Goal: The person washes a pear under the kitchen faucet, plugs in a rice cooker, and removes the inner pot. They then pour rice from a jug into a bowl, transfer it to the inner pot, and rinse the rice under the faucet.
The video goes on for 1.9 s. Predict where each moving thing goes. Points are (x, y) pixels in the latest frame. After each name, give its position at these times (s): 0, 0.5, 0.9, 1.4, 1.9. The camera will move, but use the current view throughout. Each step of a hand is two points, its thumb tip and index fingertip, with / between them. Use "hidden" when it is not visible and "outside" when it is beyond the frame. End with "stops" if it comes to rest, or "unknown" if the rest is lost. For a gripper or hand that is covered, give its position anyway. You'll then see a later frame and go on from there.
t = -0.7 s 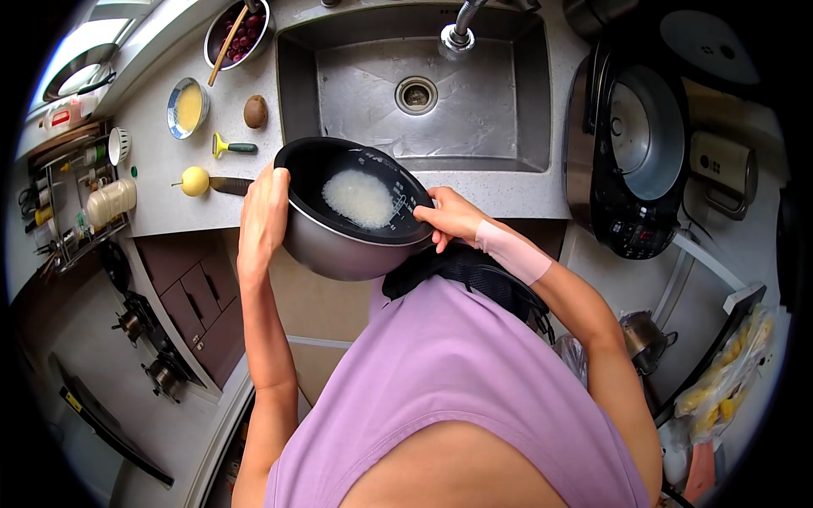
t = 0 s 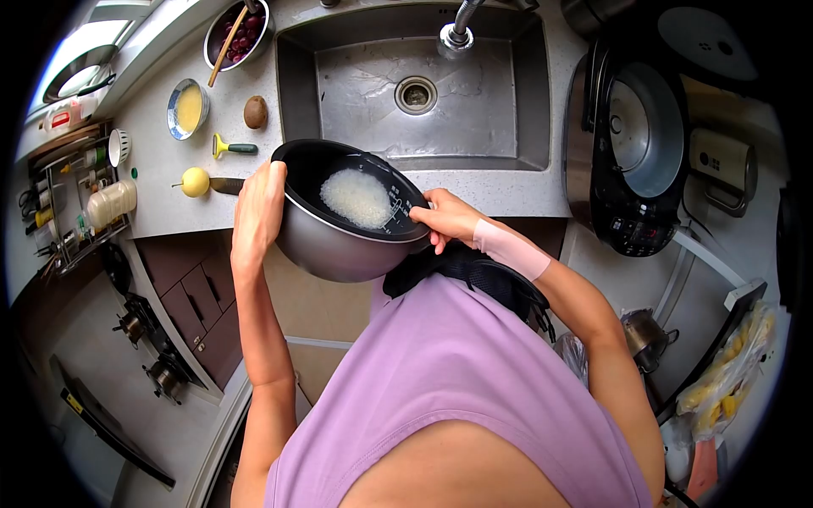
dark rice cooker inner pot: (348, 210) (345, 210) (344, 209) (345, 184) (336, 222)
left hand: (277, 170)/(272, 179) (275, 169)/(270, 177) (273, 169)/(268, 178) (323, 242)/(296, 208) (325, 265)/(300, 240)
right hand: (411, 214)/(416, 218) (408, 216)/(412, 223) (407, 216)/(412, 222) (422, 170)/(421, 116) (390, 206)/(380, 162)

